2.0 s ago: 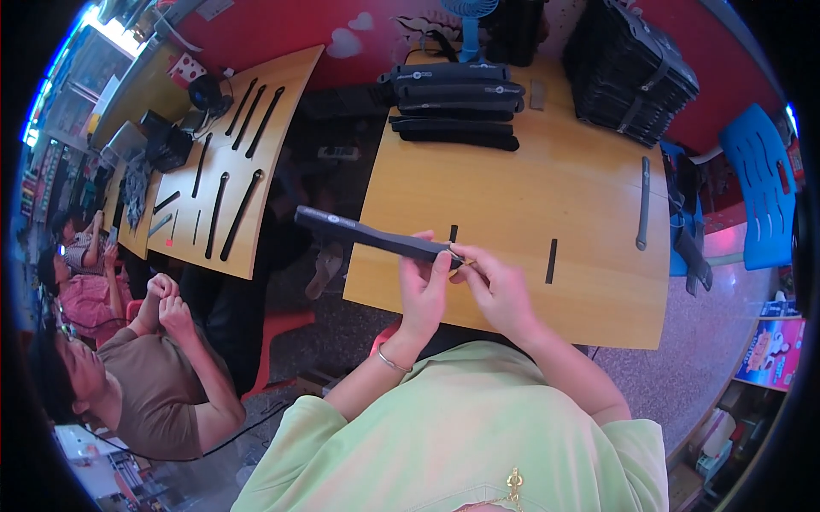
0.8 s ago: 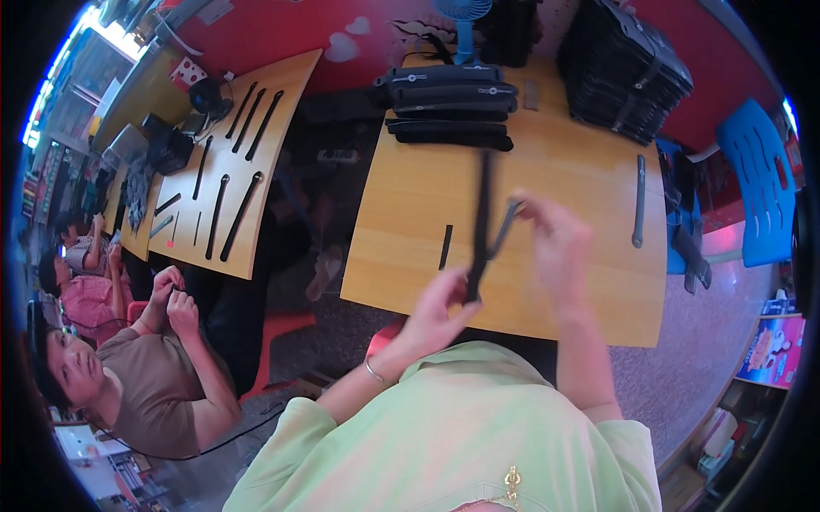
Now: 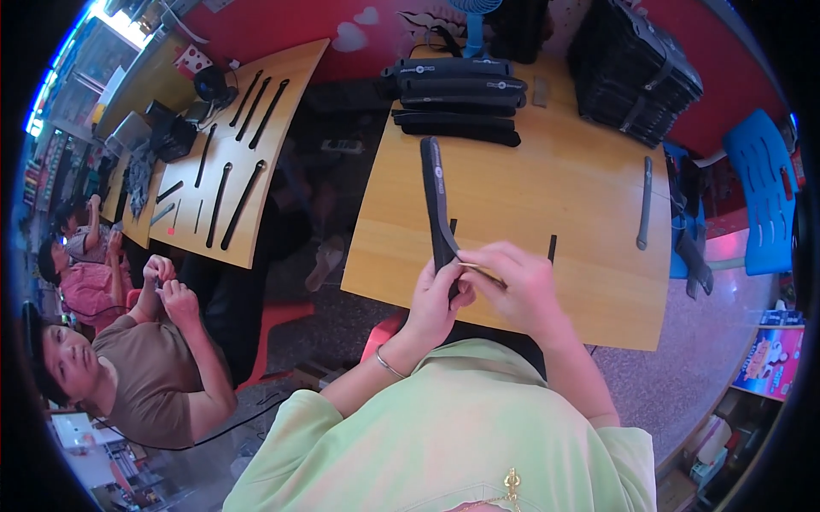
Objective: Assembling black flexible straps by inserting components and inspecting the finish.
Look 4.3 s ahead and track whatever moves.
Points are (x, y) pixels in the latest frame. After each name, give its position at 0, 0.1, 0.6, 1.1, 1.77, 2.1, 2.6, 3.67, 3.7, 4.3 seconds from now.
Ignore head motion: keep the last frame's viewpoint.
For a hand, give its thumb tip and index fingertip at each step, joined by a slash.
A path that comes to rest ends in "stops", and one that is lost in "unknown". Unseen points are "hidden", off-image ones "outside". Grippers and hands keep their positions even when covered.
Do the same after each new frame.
stack of black straps: (437, 218) (437, 214) (469, 261) (403, 219) (412, 219) (412, 221) (422, 218) (393, 225) stops
black strap with logo: (447, 236) (451, 234) (561, 233) (611, 195) (611, 191) (619, 192) (619, 185) (631, 196) stops
thin wooden pick: (477, 268) hidden hidden hidden hidden hidden hidden (457, 277) (459, 278) (473, 267)
left hand: (456, 254)/(462, 261) (461, 255)/(465, 261) (439, 297)/(440, 298) (386, 259)/(408, 270) (405, 256)/(426, 261) (406, 256)/(428, 262) (418, 256)/(439, 258) (436, 257)/(439, 225) (437, 256)/(439, 226) (463, 256)/(446, 225)
right hand: (469, 280)/(469, 248) (482, 267)/(483, 245) (609, 217)/(614, 214) (645, 217)/(649, 214) (604, 238)/(614, 219) (631, 228)/(640, 216) (627, 230)/(633, 217) (475, 284)/(463, 255) (478, 283)/(465, 255) (492, 277)/(484, 248)

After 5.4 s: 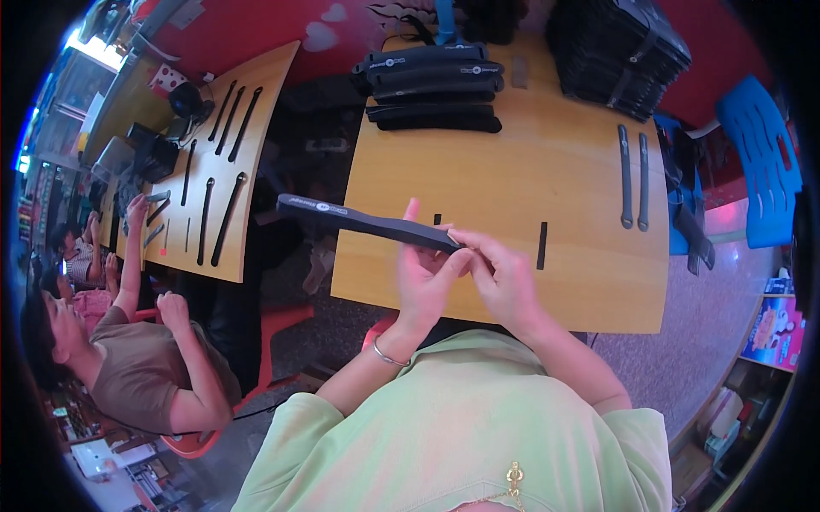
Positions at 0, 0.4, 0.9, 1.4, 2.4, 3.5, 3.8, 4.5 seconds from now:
stack of black straps: (372, 224) (381, 197) (390, 202) (450, 213) (420, 220) (369, 252) (365, 226) (386, 228)
black strap with logo: hidden hidden hidden (465, 239) (416, 236) (637, 143) (570, 178) (607, 166)
left hand: (465, 245)/(419, 198) (462, 254)/(419, 188) (462, 268)/(447, 209) (453, 305)/(454, 263) (432, 261)/(437, 257) (367, 304)/(378, 308) (369, 270)/(398, 270) (404, 274)/(433, 260)
right hand: (473, 251)/(461, 229) (475, 252)/(459, 236) (481, 245)/(468, 229) (500, 213)/(485, 193) (448, 295)/(450, 261) (675, 154)/(675, 152) (590, 218)/(594, 207) (604, 211)/(612, 193)

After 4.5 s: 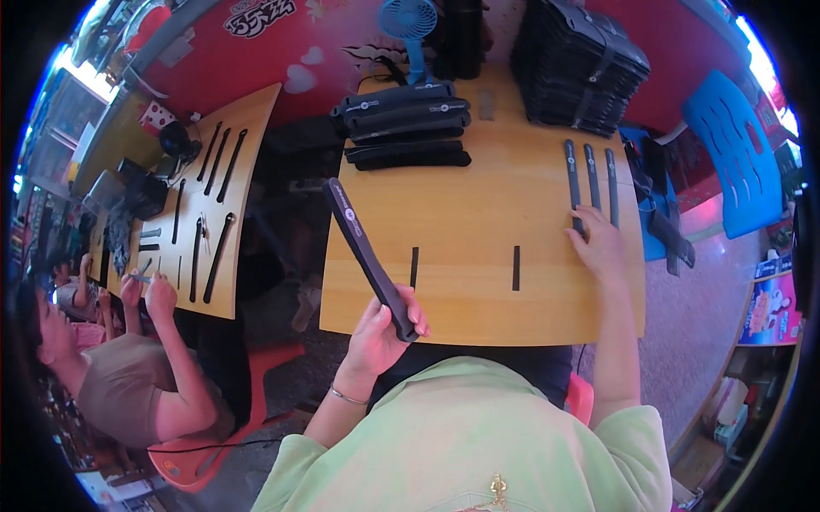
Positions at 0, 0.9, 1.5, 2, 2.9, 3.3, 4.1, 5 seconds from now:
stack of black straps: (368, 260) (351, 268) (339, 282) (345, 314) (332, 260) (347, 264) stops
thin wooden pick: hidden (430, 303) (433, 293) (434, 288) (450, 274) (451, 273) (446, 276) (451, 271)
left hand: (386, 301)/(412, 288) (417, 286)/(405, 258) (419, 286)/(400, 262) (425, 287)/(401, 270) (406, 268)/(391, 246) (429, 283)/(413, 257) stops
right hand: (576, 229)/(582, 211) (454, 306)/(439, 274) (452, 297)/(444, 261) (443, 292)/(434, 264) (459, 285)/(454, 267) (441, 283)/(437, 279) (444, 286)/(444, 281) (444, 285)/(453, 279)

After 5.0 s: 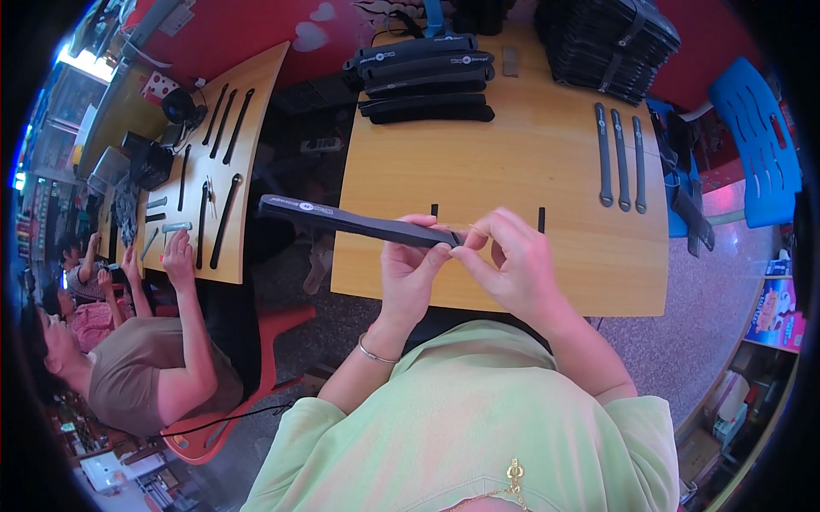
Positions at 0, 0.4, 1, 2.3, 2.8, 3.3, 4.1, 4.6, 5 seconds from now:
stack of black straps: (363, 225) (379, 217) (361, 225) (367, 188) (398, 159) (489, 100) (457, 153) (483, 270) (469, 235)
black strap with logo: hidden hidden hidden hidden hidden hidden hidden (515, 275) (467, 271)
thin wooden pick: (475, 230) (493, 245) (460, 251) (444, 252) (461, 228) (472, 224) (489, 217) (504, 236) hidden
left hand: (449, 244)/(433, 214) (433, 238)/(429, 207) (434, 242)/(421, 212) (441, 230)/(409, 192) (463, 232)/(451, 187) (451, 235)/(458, 208) (482, 242)/(477, 255) (488, 267)/(501, 231) (479, 267)/(487, 241)
right hand: (467, 246)/(478, 239) (477, 244)/(479, 233) (483, 258)/(457, 224) (460, 245)/(452, 224) (480, 236)/(468, 216) (522, 198)/(520, 183) (514, 221)/(512, 208) (537, 236)/(521, 224) (565, 234)/(551, 227)

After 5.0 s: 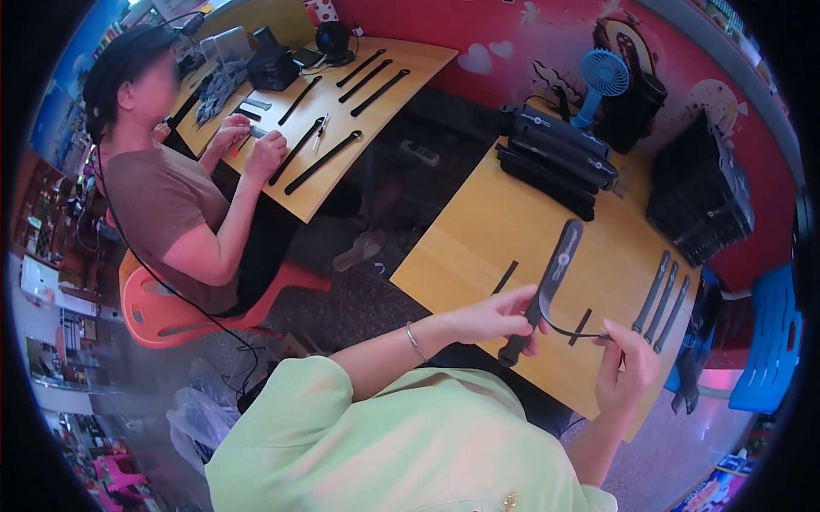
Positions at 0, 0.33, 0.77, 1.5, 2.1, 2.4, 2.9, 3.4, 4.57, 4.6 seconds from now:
stack of black straps: (541, 297) (522, 248) (543, 276) (472, 234) (507, 252) (506, 253) (509, 240) (488, 250) (513, 228) (511, 228)
black strap with logo: (548, 320) (526, 275) (557, 288) (651, 275) (640, 273) (650, 279) stops
left hand: (535, 324)/(550, 309) (529, 272)/(547, 267) (542, 291)/(551, 291) (463, 250)/(475, 250) (503, 255)/(525, 246) (505, 264)/(525, 249) (538, 296)/(543, 269) (543, 304)/(543, 274) (549, 302)/(541, 283) (549, 303)/(541, 283)
right hand: (613, 331)/(612, 320) (590, 342)/(615, 305) (560, 332)/(562, 319) (662, 296)/(668, 285) (617, 311)/(630, 297) (628, 307)/(639, 294) (557, 337)/(571, 307) (552, 333)/(564, 306) (545, 306)/(554, 290) (546, 307)/(554, 290)

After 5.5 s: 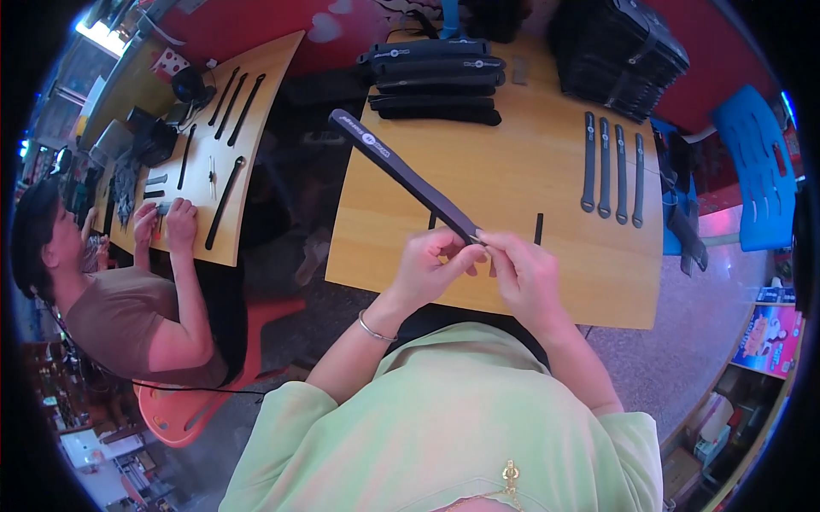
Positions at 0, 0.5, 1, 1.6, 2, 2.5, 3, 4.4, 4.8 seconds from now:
stack of black straps: (410, 180) (491, 215) (444, 215) (504, 243) (463, 259) (421, 253) (373, 203) (375, 222) (376, 188)
black strap with logo: hidden (511, 239) (445, 226) (515, 255) (590, 217) (640, 158) (553, 168) (563, 155) (563, 155)
left hand: (483, 246)/(478, 249) (476, 294)/(461, 296) (460, 244)/(472, 214) (488, 285)/(501, 268) (441, 301)/(447, 290) (409, 301)/(410, 296) (405, 260)/(396, 255) (424, 259)/(429, 253) (410, 225)/(409, 224)
right hand: (490, 247)/(487, 233) (551, 212)/(542, 193) (507, 279)/(508, 246) (517, 256)/(519, 246) (628, 193)/(627, 186) (685, 150)/(681, 147) (568, 195)/(571, 185) (550, 214)/(548, 200) (597, 216)/(574, 210)

